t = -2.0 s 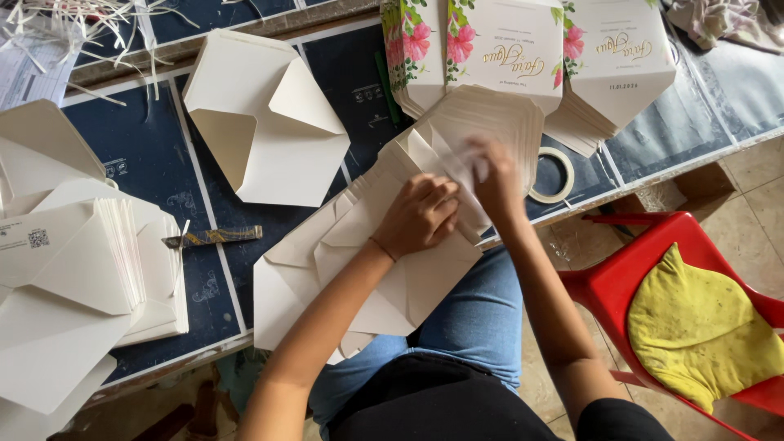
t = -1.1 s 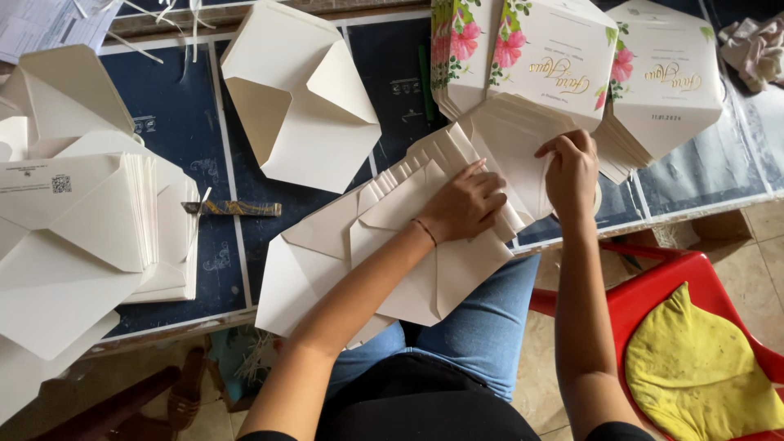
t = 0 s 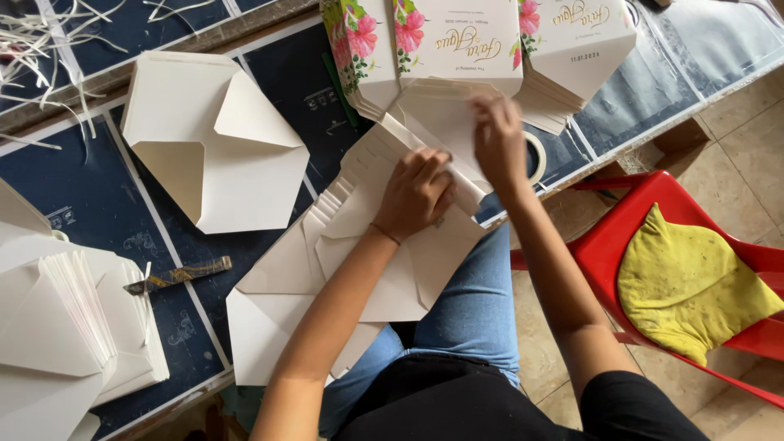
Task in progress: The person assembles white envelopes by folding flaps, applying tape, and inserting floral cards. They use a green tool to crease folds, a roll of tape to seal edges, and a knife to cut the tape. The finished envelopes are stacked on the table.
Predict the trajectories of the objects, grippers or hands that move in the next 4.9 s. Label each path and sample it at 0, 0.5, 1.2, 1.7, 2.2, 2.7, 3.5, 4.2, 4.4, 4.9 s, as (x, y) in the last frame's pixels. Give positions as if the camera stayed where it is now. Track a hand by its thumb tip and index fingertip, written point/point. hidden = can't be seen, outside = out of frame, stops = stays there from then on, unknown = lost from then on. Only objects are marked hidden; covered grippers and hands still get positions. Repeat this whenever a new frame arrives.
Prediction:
stack of white envelopes: (377, 235) (367, 250) (361, 251) (349, 265) (351, 257) (341, 273) (338, 272) (340, 274) (336, 279) (333, 282)
left hand: (459, 191)/(449, 187) (454, 209)/(449, 202) (450, 211)/(450, 202) (427, 214)/(428, 205) (430, 206)/(427, 200) (437, 224)/(433, 202) (439, 227)/(431, 206) (428, 205)/(428, 196) (411, 189)/(418, 187) (416, 199)/(413, 206)
right hand: (473, 125)/(462, 106) (463, 164)/(443, 145) (487, 115)/(480, 106) (427, 183)/(424, 159) (412, 180)/(399, 161) (482, 156)/(477, 145) (445, 122)/(451, 127) (481, 149)/(477, 149) (441, 187)/(439, 183) (431, 197)/(432, 196)

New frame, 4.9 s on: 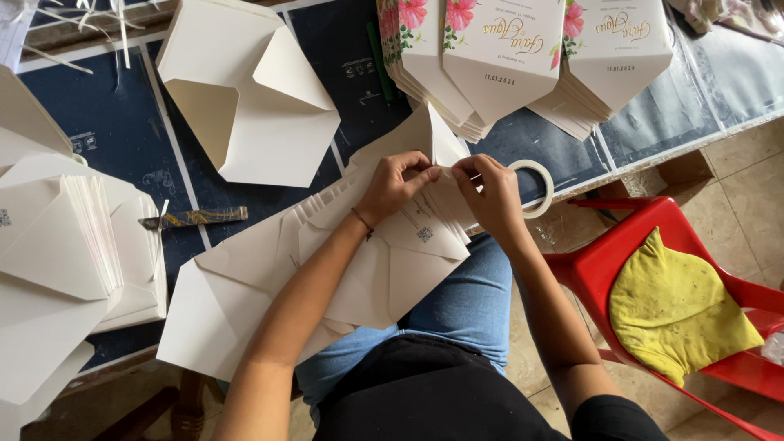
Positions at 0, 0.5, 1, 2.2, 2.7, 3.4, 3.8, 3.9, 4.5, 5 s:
stack of white envelopes: (349, 247) (352, 245) (352, 242) (359, 241) (352, 240) (344, 247) (334, 251) stops
left hand: (445, 177)/(440, 184) (443, 182)/(437, 185) (436, 177)/(427, 186) (454, 191)/(451, 184) (461, 195)/(448, 187) (439, 192)/(426, 195) (441, 188)/(426, 187) (438, 188)/(425, 188) (426, 185)/(416, 188) (429, 180)/(416, 183)
right hand: (457, 178)/(458, 177) (481, 164)/(481, 164) (539, 134)/(540, 123) (463, 164)/(460, 160) (464, 170)/(444, 142) (435, 201)/(441, 157) (471, 170)/(475, 172) (452, 193)/(466, 174) (453, 182)/(459, 177) (518, 141)/(521, 149)

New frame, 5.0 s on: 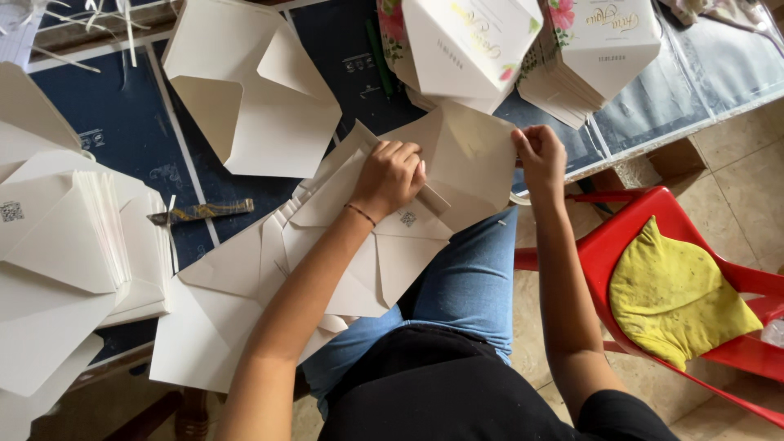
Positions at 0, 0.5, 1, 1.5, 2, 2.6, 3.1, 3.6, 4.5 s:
stack of white envelopes: (337, 245) (336, 241) (335, 242) (341, 241) (337, 243) (339, 250) (331, 283) (396, 233) (389, 236)
left hand: (430, 167)/(417, 172) (428, 166)/(420, 170) (426, 171)/(417, 174) (431, 174)/(422, 175) (446, 186)/(439, 178) (408, 141)/(425, 154) (308, 163)/(305, 124) (292, 251)/(255, 233) (380, 147)/(376, 162)
right hand: (515, 130)/(518, 137) (490, 146)/(505, 147) (423, 163)/(427, 128) (447, 150)/(445, 117) (456, 170)/(476, 173) (385, 196)/(380, 161) (371, 251)/(371, 211) (453, 222)/(467, 195) (422, 237)/(435, 207)

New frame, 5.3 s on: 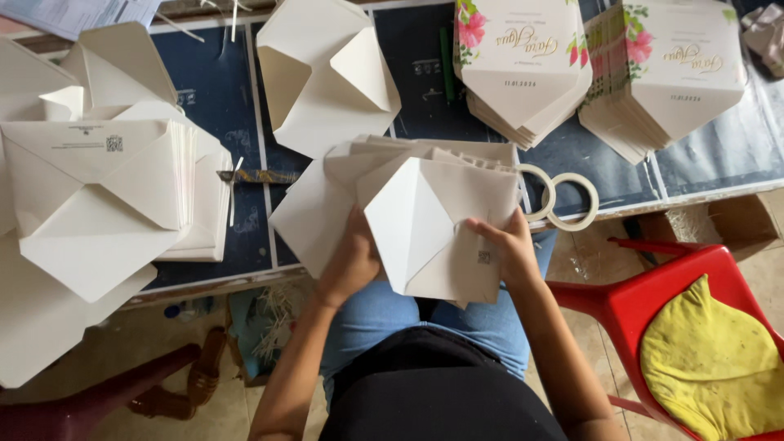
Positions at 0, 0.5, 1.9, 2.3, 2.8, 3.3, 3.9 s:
stack of white envelopes: (416, 220) (376, 112) (399, 188) (406, 207) (389, 170) (381, 167) (389, 169)
left hand: (390, 237)/(391, 221) (418, 239)/(397, 216) (382, 236)/(327, 159) (368, 217)/(328, 182) (384, 212)/(322, 184) (384, 209)/(314, 167) (358, 195)/(349, 177)
right hand: (470, 226)/(494, 208) (454, 200)/(468, 184) (446, 226)/(467, 161) (447, 216)/(445, 189) (460, 182)/(486, 135) (406, 176)/(417, 140) (437, 174)/(448, 144)

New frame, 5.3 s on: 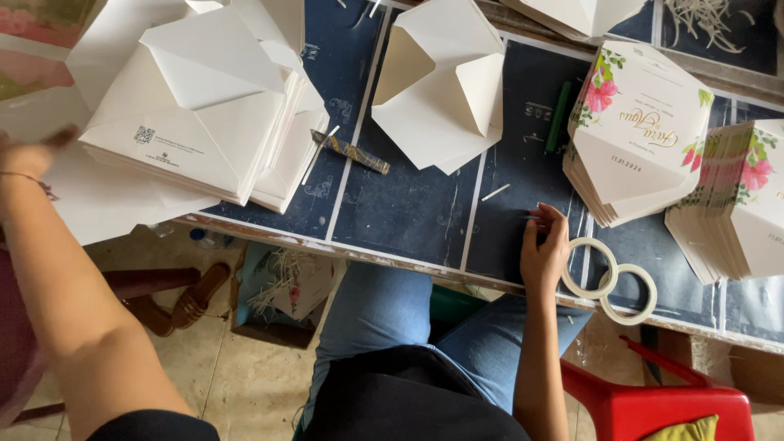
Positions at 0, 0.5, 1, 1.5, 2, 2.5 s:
flat white envelope blanks: (80, 172) (70, 99) outside (480, 158) (507, 177) (501, 182)
white envelope blank with folded flaps: (116, 47) (116, 47) (116, 47) (116, 47) (116, 47) outside
right hand: (537, 230)/(541, 215) (533, 228)/(537, 216) (531, 228)/(536, 214) (504, 245)/(528, 193) (544, 233)/(562, 226) (539, 236)/(548, 236)

